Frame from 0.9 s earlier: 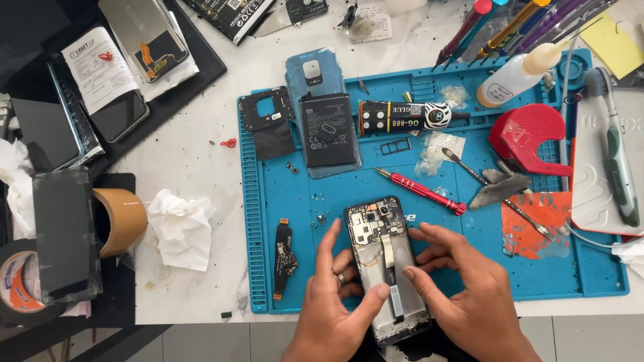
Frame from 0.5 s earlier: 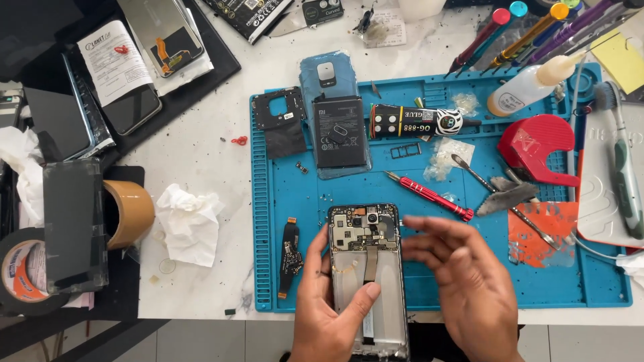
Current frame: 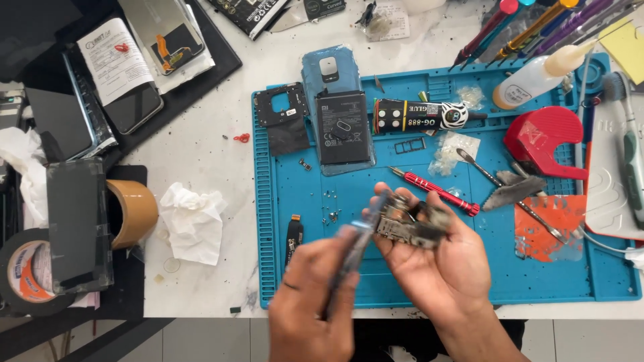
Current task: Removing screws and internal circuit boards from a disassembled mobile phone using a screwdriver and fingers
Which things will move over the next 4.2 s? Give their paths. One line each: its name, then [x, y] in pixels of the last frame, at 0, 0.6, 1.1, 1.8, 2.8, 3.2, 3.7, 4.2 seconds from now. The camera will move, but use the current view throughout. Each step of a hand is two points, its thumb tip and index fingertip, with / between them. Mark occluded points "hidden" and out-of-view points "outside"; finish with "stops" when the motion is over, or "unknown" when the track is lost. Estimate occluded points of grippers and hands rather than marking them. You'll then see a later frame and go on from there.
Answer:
opened phone chassis: [352, 256] [345, 263] [415, 270] [409, 275] stops
phone motherboard: [411, 225] [413, 225] [484, 240] [403, 232] [318, 270] [322, 270] [327, 275] [331, 274]
left hand: [351, 268]/[354, 235] [348, 268]/[312, 230] [410, 267]/[390, 221] [424, 260]/[381, 196] [277, 246]/[349, 228] [286, 247]/[356, 231] [294, 251]/[362, 234] [298, 249]/[365, 235]
right hand: [430, 194]/[401, 191] [449, 196]/[420, 198] [518, 219]/[495, 211] [437, 226]/[424, 217] [352, 116]/[298, 122] [292, 149]/[282, 136] [273, 173]/[260, 154] [273, 183]/[287, 179]

